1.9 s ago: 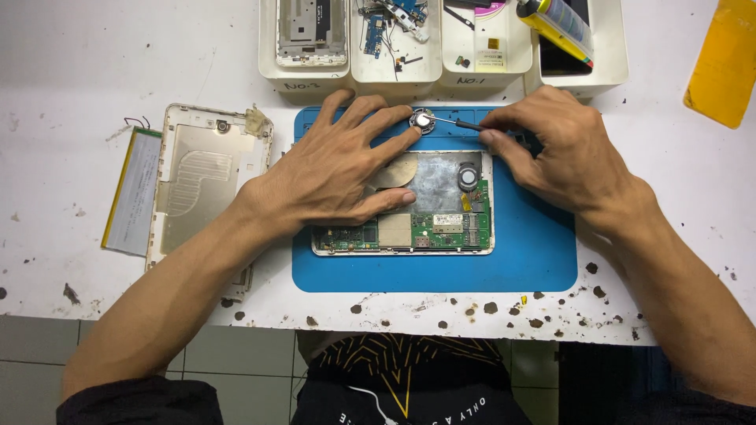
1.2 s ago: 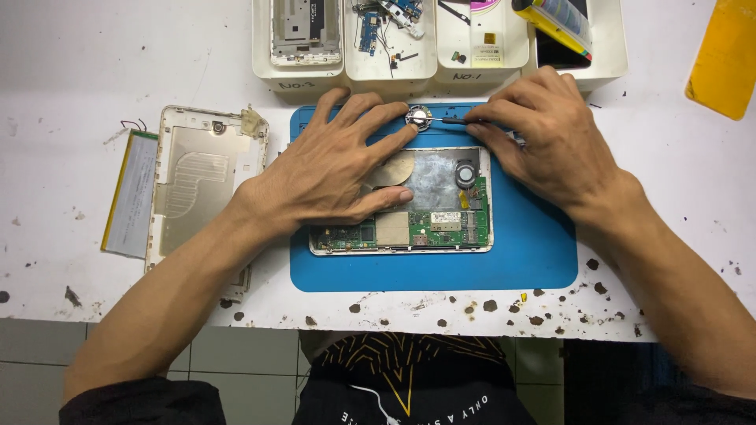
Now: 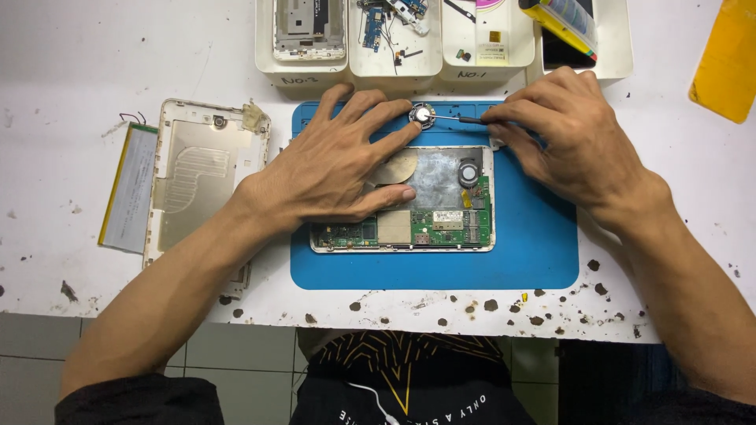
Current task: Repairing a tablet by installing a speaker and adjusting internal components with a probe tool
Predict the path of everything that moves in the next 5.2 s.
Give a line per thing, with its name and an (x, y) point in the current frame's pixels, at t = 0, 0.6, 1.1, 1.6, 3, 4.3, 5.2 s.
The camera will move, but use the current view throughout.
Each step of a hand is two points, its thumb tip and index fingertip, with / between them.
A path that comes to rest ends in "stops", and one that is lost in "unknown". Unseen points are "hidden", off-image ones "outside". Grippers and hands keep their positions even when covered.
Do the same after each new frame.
right hand: (493, 132)/(489, 113) (497, 127)/(498, 108) (488, 131)/(493, 103) (478, 136)/(483, 115) (483, 134)/(485, 117) (493, 122)/(490, 103) (491, 132)/(491, 114)

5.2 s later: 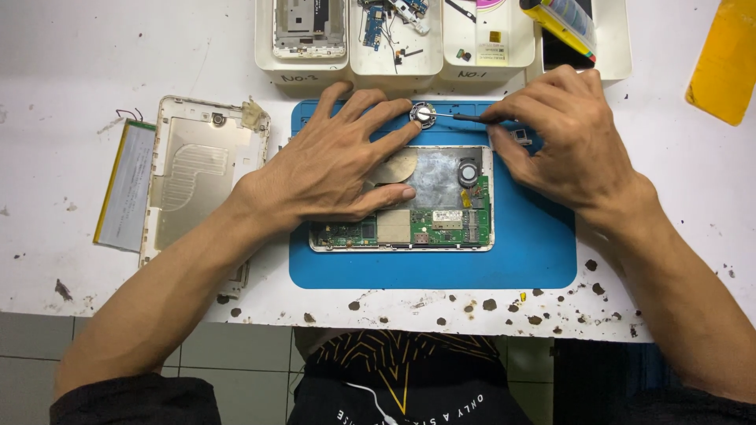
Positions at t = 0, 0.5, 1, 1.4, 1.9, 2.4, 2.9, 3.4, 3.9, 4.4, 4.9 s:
small black-handled screwdriver probe: (465, 118) (457, 119) (477, 134) (452, 139) (460, 154) (467, 134) (448, 134) (450, 131) (547, 190) (558, 238) (543, 245)
left hand: (414, 194)/(418, 125) (414, 194)/(419, 123) (416, 194)/(420, 123) (381, 131)/(395, 88) (351, 116)/(362, 97) (358, 123)/(366, 110) (361, 128)/(368, 113) (361, 129)/(366, 115) (357, 122)/(369, 103) (443, 310)/(447, 256) (480, 299)/(469, 237)
right hand: (490, 132)/(491, 114) (473, 134)/(472, 116) (493, 137)/(493, 122) (456, 148)/(449, 130) (477, 170)/(468, 134) (483, 146)/(474, 127) (462, 143)/(450, 128) (464, 141)/(455, 128) (572, 186)/(564, 181) (582, 238)/(573, 230) (564, 248)/(556, 241)

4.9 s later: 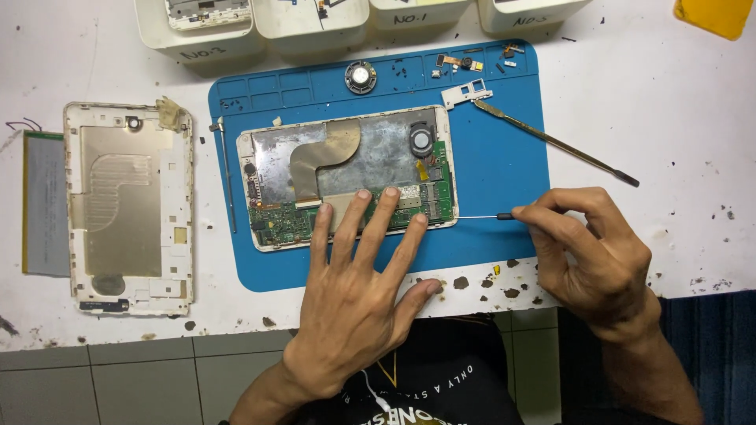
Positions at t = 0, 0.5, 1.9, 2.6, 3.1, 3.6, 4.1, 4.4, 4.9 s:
small black-handled screwdriver probe: (507, 216) (505, 213) (493, 212) (511, 210) (522, 210) (533, 220) (492, 194) stops
left hand: (443, 284)/(423, 218) (441, 285)/(423, 219) (441, 285)/(423, 219) (441, 282)/(422, 218) (376, 262)/(359, 232) (359, 254)/(354, 236) (397, 266)/(391, 230) stops
right hand: (529, 217)/(521, 210) (525, 216)/(521, 208) (532, 228)/(506, 206) (535, 208)/(530, 201) (547, 209)/(547, 199) (530, 224)/(538, 215) (498, 186)/(490, 183) (497, 191)/(489, 187) (500, 193)/(491, 189)

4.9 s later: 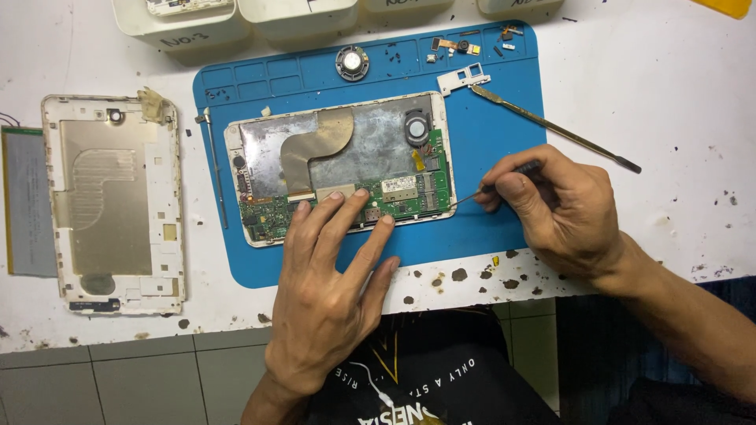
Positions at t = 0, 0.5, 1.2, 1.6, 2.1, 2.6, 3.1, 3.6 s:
small black-handled screwdriver probe: (489, 187) (487, 187) (499, 201) (480, 203) (481, 202) (485, 204) (484, 206) (487, 216)
left hand: (394, 258)/(388, 221) (394, 259)/(388, 220) (394, 258)/(388, 222) (396, 259)/(390, 227) (408, 295)/(407, 277) (414, 328)/(411, 313) (415, 339)/(416, 328) (420, 326)/(422, 323)
right hand: (501, 181)/(492, 177) (500, 181)/(492, 177) (486, 214)/(476, 201) (461, 215)/(455, 202) (465, 215)/(451, 205) (463, 218)/(456, 209) (459, 211)/(460, 196) (461, 211)/(447, 199)

